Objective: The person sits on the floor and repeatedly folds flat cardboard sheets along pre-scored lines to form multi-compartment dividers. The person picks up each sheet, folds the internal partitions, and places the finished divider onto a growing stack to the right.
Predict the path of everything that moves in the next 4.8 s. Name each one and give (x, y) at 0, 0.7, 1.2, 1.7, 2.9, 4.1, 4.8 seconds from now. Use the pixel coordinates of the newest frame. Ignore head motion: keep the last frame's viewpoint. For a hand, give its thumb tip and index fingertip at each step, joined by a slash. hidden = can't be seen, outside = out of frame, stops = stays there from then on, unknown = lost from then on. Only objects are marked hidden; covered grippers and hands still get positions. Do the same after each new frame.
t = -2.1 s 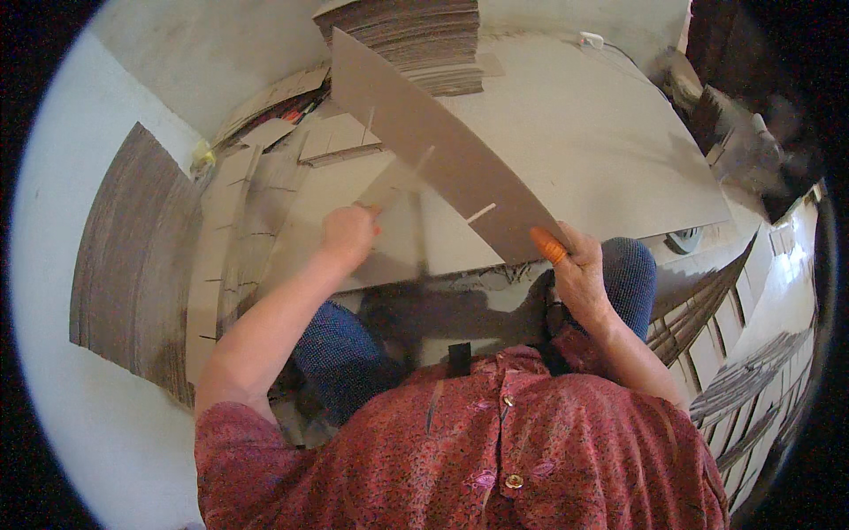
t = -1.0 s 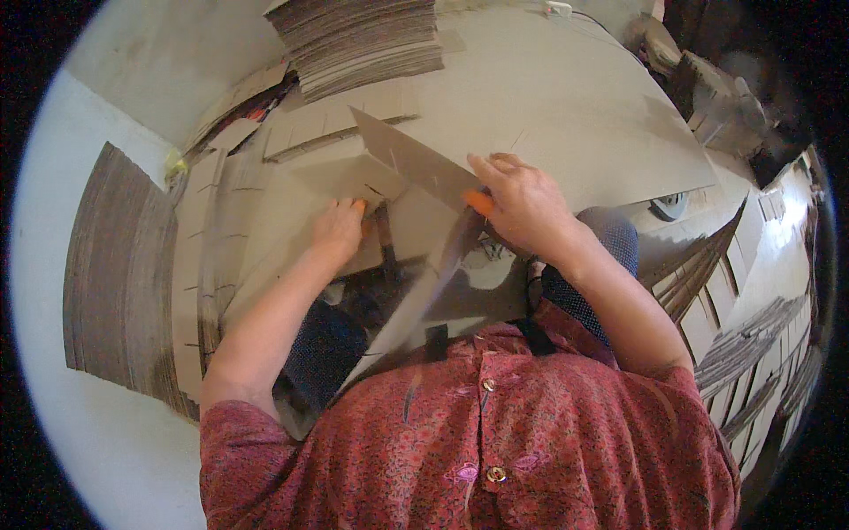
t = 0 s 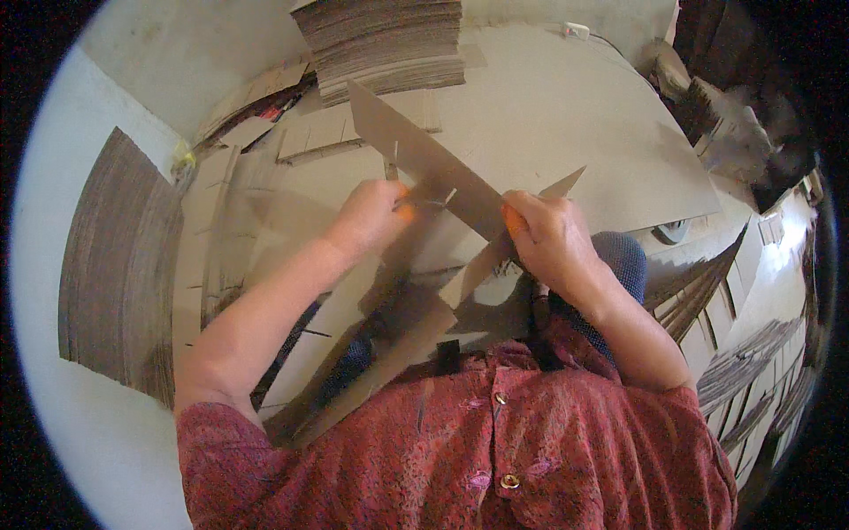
short slotted cardboard strip: (438, 166) (443, 189) (426, 182) (441, 192) (512, 148) (610, 118) (610, 118)
long slotted cardboard strip: (431, 318) (439, 327) (434, 325) (443, 337) (477, 290) (492, 228) (492, 228)
long slotted cardboard strip: (365, 291) (362, 310) (356, 309) (370, 314) (434, 247) (502, 202) (502, 202)
long slotted cardboard strip: hidden (186, 265) (190, 260) (214, 253) (390, 220) (430, 230) (449, 193)
short slotted cardboard strip: (356, 126) (356, 126) (356, 126) (356, 126) (358, 127) (482, 137) (561, 104)
left hand: (414, 215)/(405, 214) (346, 200)/(330, 182) (229, 236)/(214, 237) (245, 210)/(239, 213) (403, 147)/(399, 145) (475, 169)/(493, 141) (410, 224)/(410, 221)
right hand: (511, 215)/(510, 208) (511, 204)/(514, 207) (502, 210)/(478, 162) (514, 223)/(486, 184) (552, 161)/(531, 136) (575, 138)/(548, 143) (655, 179)/(649, 163)

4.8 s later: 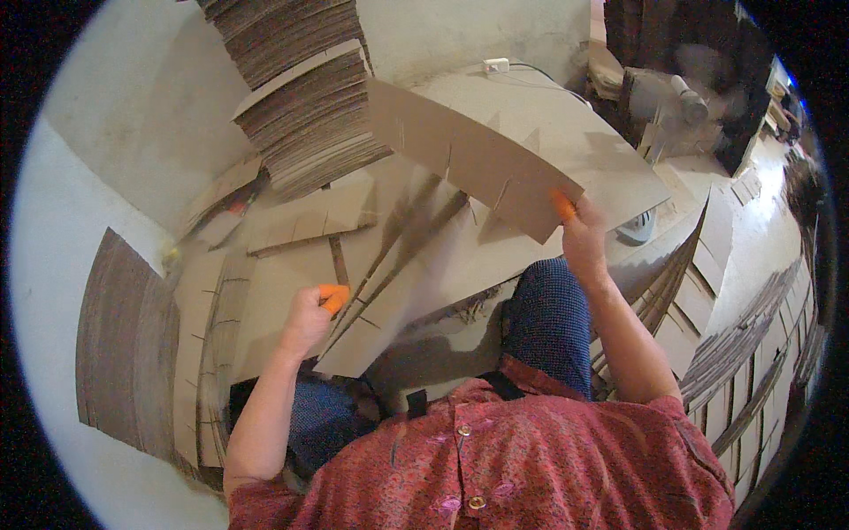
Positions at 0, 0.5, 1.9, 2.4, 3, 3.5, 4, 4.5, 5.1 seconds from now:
short slotted cardboard strip: (477, 164) (477, 164) (477, 164) (477, 164) (477, 164) (477, 161) (474, 146) (442, 151) (442, 151)
long slotted cardboard strip: (411, 285) (411, 285) (411, 285) (411, 285) (411, 285) (460, 295) (458, 266) (419, 265) (419, 265)
long slotted cardboard strip: (398, 265) (398, 265) (413, 245) (411, 262) (412, 263) (419, 266) (411, 246) (397, 246) (371, 245)
long slotted cardboard strip: (371, 265) (358, 269) (354, 239) (354, 239) (354, 239) (377, 256) (370, 229) (365, 238) (359, 247)
short slotted cardboard strip: (471, 152) (468, 155) (439, 184) (458, 199) (463, 206) (454, 202) (455, 183) (451, 184) (444, 185)
short slotted cardboard strip: (312, 215) (312, 215) (312, 215) (312, 215) (312, 215) (312, 215) (303, 212) (359, 181) (385, 192)
left hand: (345, 297)/(348, 294) (316, 311)/(319, 307) (400, 262)/(397, 236) (415, 231)/(410, 231) (389, 212)/(375, 201) (384, 216)/(378, 219) (335, 217)/(333, 208) (417, 229)/(422, 195) (348, 174)/(348, 169)
right hand: (557, 199)/(549, 186) (560, 206)/(553, 191) (527, 224)/(523, 216) (543, 249)/(539, 242) (544, 253)/(551, 213) (545, 239)/(524, 212) (539, 209)/(528, 182) (496, 183)/(488, 182) (527, 251)/(519, 240)

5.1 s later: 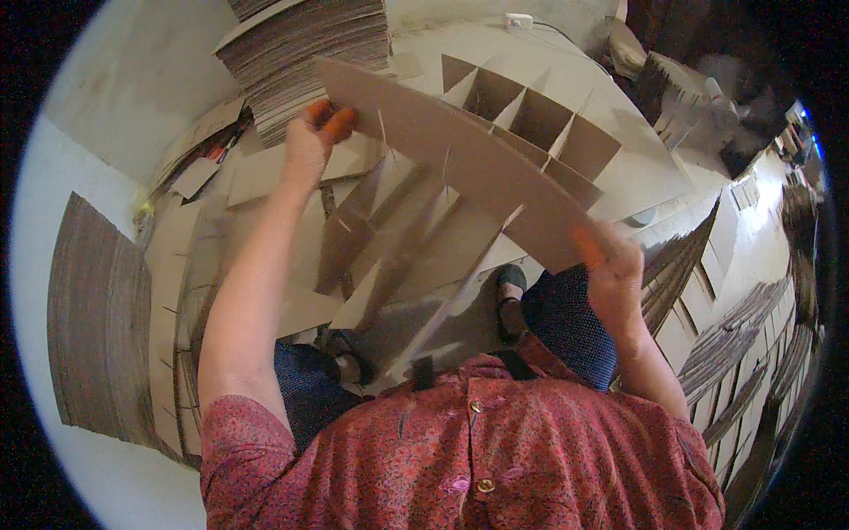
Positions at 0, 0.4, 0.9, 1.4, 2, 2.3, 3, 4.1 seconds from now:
short slotted cardboard strip: (536, 114) (536, 114) (533, 107) (545, 86) (532, 89) stops
long slotted cardboard strip: (478, 265) (478, 265) (512, 238) (527, 204) (485, 246) (458, 272) stops
long slotted cardboard strip: (411, 232) (411, 232) (444, 209) (461, 181) (437, 209) (425, 224) stops
long slotted cardboard strip: (361, 205) (361, 205) (379, 193) (404, 155) (378, 176) (362, 189) (360, 194) (375, 168)
short slotted cardboard strip: (511, 143) (511, 143) (503, 143) (520, 118) (505, 122) stops
short slotted cardboard strip: (458, 152) (460, 195) (462, 201) (485, 159) hidden hidden hidden (484, 152)
short slotted cardboard strip: (279, 172) (279, 172) (279, 172) (289, 156) (317, 210) (442, 142) (432, 192) (403, 204)
left hand: (356, 115)/(355, 109) (360, 157)/(347, 143) (370, 178)/(359, 163) (331, 165)/(329, 153) (440, 297)/(446, 254) (344, 257)/(335, 230) (353, 262)/(347, 244) (443, 307)/(432, 279)
right hand: (578, 238)/(571, 224) (550, 258)/(552, 222) (566, 243)/(540, 205) (566, 211)/(550, 172) (498, 210)/(492, 184) (588, 242)/(583, 214) (574, 271)/(575, 262) (542, 240)/(539, 230)

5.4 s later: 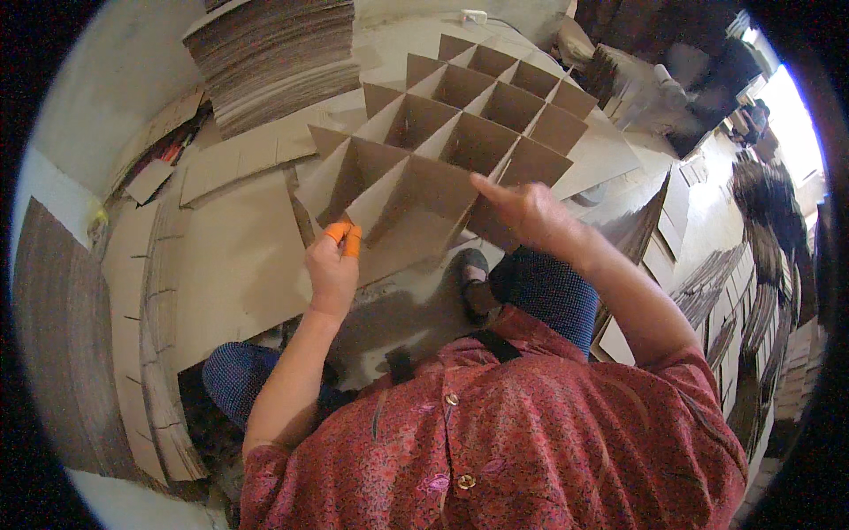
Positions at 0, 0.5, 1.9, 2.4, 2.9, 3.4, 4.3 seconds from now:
long slotted cardboard strip: (431, 143) (450, 136) hidden hidden hidden hidden hidden
long slotted cardboard strip: (371, 130) (389, 117) hidden hidden hidden hidden hidden
short slotted cardboard strip: (252, 159) (252, 159) (252, 159) (252, 159) (254, 161) (262, 153) (374, 212)
long slotted cardboard strip: hidden hidden hidden hidden hidden (122, 300) (154, 317)
left hand: (356, 231)/(350, 224) (326, 214)/(308, 191) (416, 332)/(418, 320) (365, 282)/(365, 266) (294, 162)/(286, 141) (303, 152)/(311, 145) (179, 298)/(177, 297)
right hand: (507, 214)/(481, 172) (510, 159)/(528, 134) (628, 278)/(637, 266) (618, 269)/(635, 254) (473, 259)/(467, 241) (456, 249)/(450, 235) (465, 238)/(455, 243)

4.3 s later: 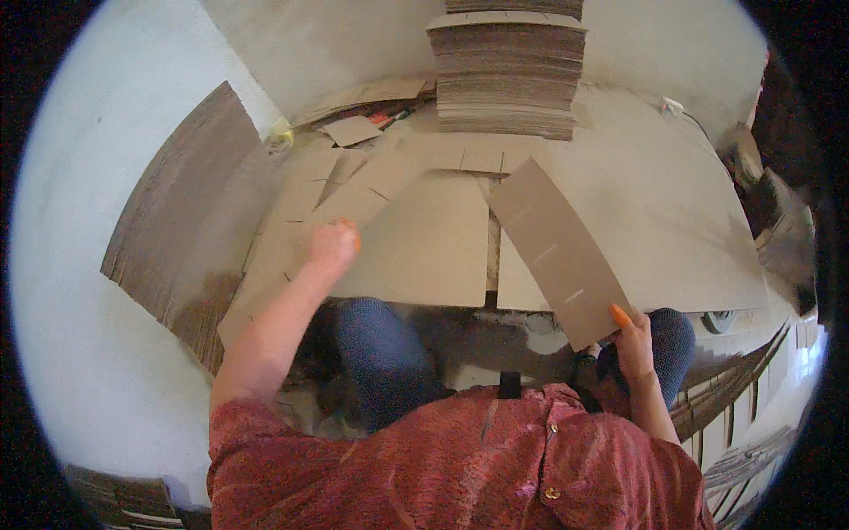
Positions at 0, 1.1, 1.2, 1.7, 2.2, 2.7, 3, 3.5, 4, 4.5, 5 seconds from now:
short slotted cardboard strip: (557, 252) (560, 236) (556, 240) (566, 237) (553, 235) (554, 214) (561, 228) (565, 234) (560, 235) (555, 242) (603, 207)
long slotted cardboard strip: (325, 238) (552, 342) (556, 340) (532, 351) (511, 364) (536, 373) (545, 363) (549, 357) (538, 363) (544, 363) (581, 320)
long slotted cardboard strip: hidden (404, 256) (404, 256) (377, 254) (381, 280) (407, 321) (485, 338) (515, 332) (506, 329) (514, 325) (552, 289)
long slotted cardboard strip: hidden hidden hidden hidden hidden hidden (372, 264) (372, 264) (376, 267) (453, 312) (523, 268)
short slotted cardboard strip: (464, 152) (464, 152) (464, 152) (464, 152) (464, 152) (464, 152) (464, 152) (464, 152) (464, 152) (464, 152) (482, 151)
left hand: (348, 238)/(346, 235) (552, 315)/(558, 286) (562, 321)/(567, 290) (416, 256)/(404, 243) (418, 229)/(398, 228) (471, 225)/(457, 222) (530, 268)/(523, 270) (489, 247)/(477, 229) (413, 234)/(397, 235) (513, 233)/(497, 234) (510, 193)/(502, 169)
right hand: (616, 306)/(605, 308) (626, 300)/(622, 292) (622, 302)/(619, 294) (590, 267)/(598, 243) (605, 272)/(601, 267) (613, 276)/(609, 263) (614, 275)/(610, 262) (610, 268)/(606, 250) (597, 273)/(591, 240) (600, 278)/(591, 246) (642, 226)/(632, 205)

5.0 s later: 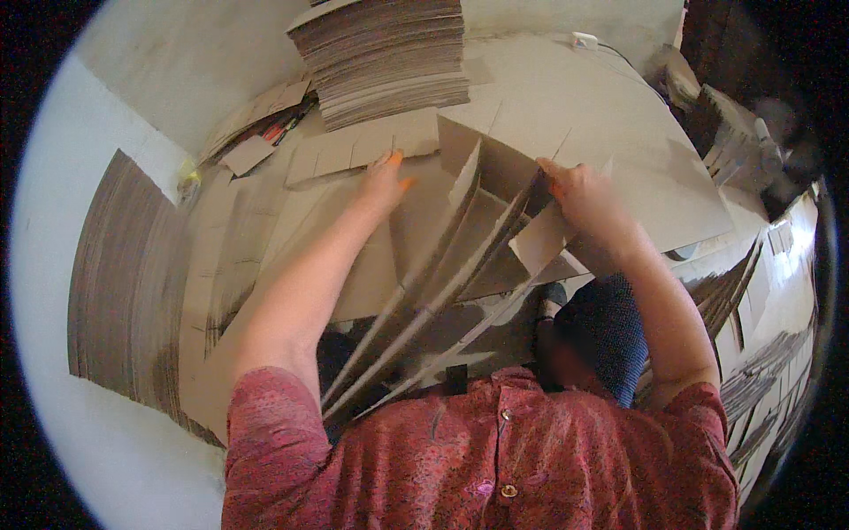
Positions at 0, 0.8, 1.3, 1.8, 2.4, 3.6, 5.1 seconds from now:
short slotted cardboard strip: (511, 172) (567, 129) (567, 129) (567, 129) (567, 129) (567, 129) (600, 150)
long slotted cardboard strip: (497, 315) (498, 276) (498, 276) (498, 276) (498, 276) (498, 276) (542, 270)
long slotted cardboard strip: (451, 291) (471, 257) (471, 257) (471, 257) (471, 257) (482, 255) (487, 229)
long slotted cardboard strip: (418, 272) (444, 242) (434, 245) (423, 238) (419, 238) (431, 225) (432, 196)
short slotted cardboard strip: (365, 146) (478, 120) (591, 136) (593, 147) (591, 158) (597, 199) (570, 169)
left hand: (411, 178)/(398, 155) (459, 145)/(466, 125) (436, 226)/(436, 217) (411, 238)/(410, 225) (409, 238)/(409, 227) (518, 233)/(500, 213) (414, 172)/(402, 159)
right hand: (562, 183)/(546, 162) (555, 131)/(561, 128) (656, 209)/(650, 197) (652, 213)/(647, 200) (647, 213)/(639, 203) (617, 257)/(617, 249) (625, 239)/(617, 207)

